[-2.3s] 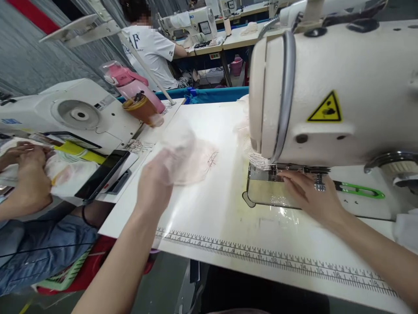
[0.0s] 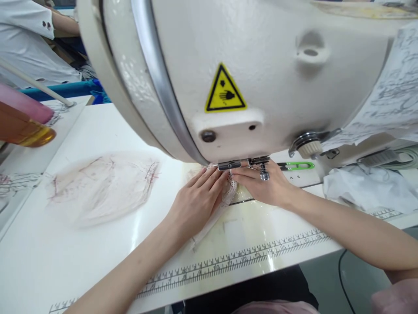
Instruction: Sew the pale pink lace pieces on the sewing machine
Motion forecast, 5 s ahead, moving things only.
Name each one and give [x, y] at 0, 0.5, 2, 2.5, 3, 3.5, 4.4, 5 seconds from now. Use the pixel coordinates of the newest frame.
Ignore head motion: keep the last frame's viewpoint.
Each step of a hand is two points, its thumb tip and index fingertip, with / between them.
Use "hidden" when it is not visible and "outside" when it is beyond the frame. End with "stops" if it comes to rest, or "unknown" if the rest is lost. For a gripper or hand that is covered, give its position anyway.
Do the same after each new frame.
pale pink lace piece: [219, 201] [213, 199] [220, 196] [221, 193] [224, 189] [223, 192] [220, 189] [222, 188]
left hand: [224, 192]/[230, 173] [194, 241]/[207, 225] [210, 191]/[227, 178] [220, 192]/[228, 175] [223, 191]/[230, 176] [216, 192]/[228, 180] [216, 192]/[224, 177] [220, 195]/[222, 178]
right hand: [244, 174]/[234, 179] [244, 182]/[234, 183] [238, 187]/[228, 192] [239, 184]/[230, 189] [242, 183]/[233, 183] [239, 181]/[230, 186] [238, 184]/[227, 191] [239, 181]/[231, 186]

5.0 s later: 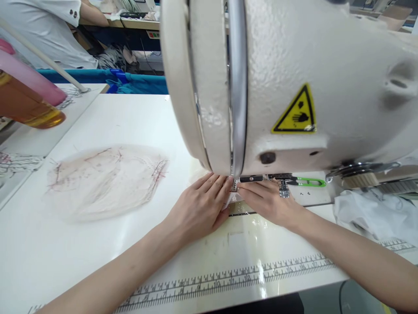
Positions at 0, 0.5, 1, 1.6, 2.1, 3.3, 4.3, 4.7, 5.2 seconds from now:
pale pink lace piece: [231, 195] [232, 194] [225, 186] [229, 187] [227, 190] [227, 201] [230, 200] [232, 198] [220, 182]
left hand: [229, 202]/[232, 184] [229, 204]/[236, 184] [229, 199]/[238, 189] [225, 197]/[231, 193] [229, 205]/[220, 212] [226, 210]/[239, 187] [233, 210]/[239, 184] [230, 207]/[239, 185] [234, 209]/[243, 197]
right hand: [249, 191]/[241, 195] [254, 185]/[250, 192] [249, 186]/[244, 184] [248, 191]/[238, 194] [239, 209]/[237, 212] [233, 215]/[232, 220] [246, 201]/[241, 209] [258, 192]/[248, 201] [250, 191]/[250, 194]

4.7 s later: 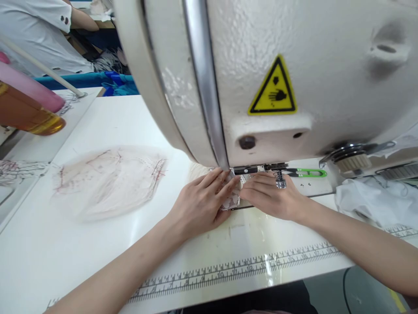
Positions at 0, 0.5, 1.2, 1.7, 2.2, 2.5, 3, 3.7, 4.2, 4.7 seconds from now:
pale pink lace piece: [231, 192] [216, 177] [209, 175] [209, 173] [207, 172] [205, 170] [206, 170] [206, 169] [205, 167] [204, 166]
left hand: [230, 202]/[238, 179] [234, 203]/[242, 191] [226, 192]/[228, 188] [224, 192]/[228, 187] [227, 194]/[235, 179] [226, 193]/[235, 179] [227, 191]/[236, 179] [226, 191]/[231, 176] [227, 190]/[231, 172] [227, 189]/[231, 172]
right hand: [256, 185]/[248, 195] [249, 184]/[249, 188] [242, 188]/[233, 196] [244, 186]/[234, 191] [250, 180]/[241, 181] [250, 179]/[237, 176] [244, 177]/[241, 173] [242, 188]/[235, 179] [242, 187]/[235, 176] [244, 185]/[242, 180]

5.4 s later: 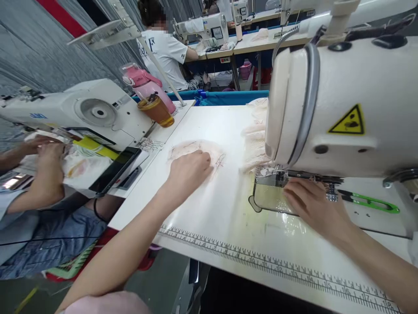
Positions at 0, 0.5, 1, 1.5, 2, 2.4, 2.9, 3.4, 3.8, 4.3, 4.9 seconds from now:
pale pink lace piece: [197, 160] [202, 161] [233, 183] [279, 215] [273, 207] [273, 206] [274, 206] [276, 194] [278, 188] [281, 186] [271, 185]
left hand: [214, 164]/[212, 167] [194, 160]/[194, 161] unknown
right hand: [292, 193]/[286, 193] [292, 190]/[288, 191] [291, 188]/[287, 185] [300, 183]/[285, 182] [293, 184]/[286, 176] [295, 182]/[288, 176] [300, 185]/[285, 175] [302, 195]/[291, 203] [299, 209]/[288, 202] [294, 201]/[290, 202] [287, 202]/[285, 206]

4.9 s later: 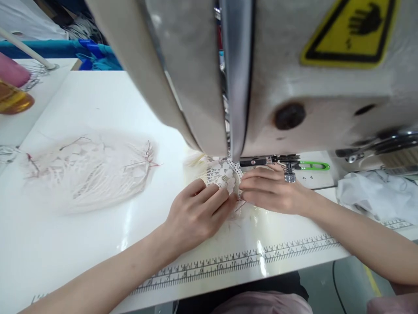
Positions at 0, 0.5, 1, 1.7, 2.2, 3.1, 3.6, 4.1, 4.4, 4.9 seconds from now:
pale pink lace piece: [223, 183] [226, 186] [228, 186] [228, 185] [223, 184] [225, 181] [224, 177] [222, 174] [217, 171] [217, 170]
left hand: [230, 197]/[231, 204] [226, 202]/[241, 190] [238, 205]/[241, 189] [232, 197]/[241, 188] [221, 191]/[228, 190] [223, 190]/[236, 171] [231, 189]/[239, 171] [229, 189]/[235, 184] [221, 183]/[231, 182] [222, 184]/[231, 178]
right hand: [247, 193]/[246, 198] [246, 197]/[243, 197] [252, 184]/[248, 188] [250, 184]/[244, 185] [243, 186]/[233, 189] [252, 176]/[240, 177] [251, 174]/[242, 175] [252, 173]/[236, 173] [244, 181]/[233, 183] [242, 182]/[230, 186]

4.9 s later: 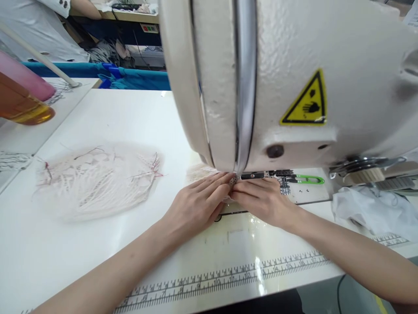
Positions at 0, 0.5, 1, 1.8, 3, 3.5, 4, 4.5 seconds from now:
left hand: [223, 195]/[232, 189] [215, 195]/[232, 184] [226, 199]/[234, 182] [234, 198]/[239, 181] [222, 196]/[233, 184] [226, 200]/[231, 184] [231, 202]/[236, 184] [234, 200]/[238, 183]
right hand: [242, 193]/[231, 197] [243, 193]/[231, 200] [248, 192]/[237, 197] [253, 184]/[244, 188] [243, 194]/[232, 193] [235, 202]/[236, 195] [243, 195]/[242, 191] [255, 193]/[242, 185]

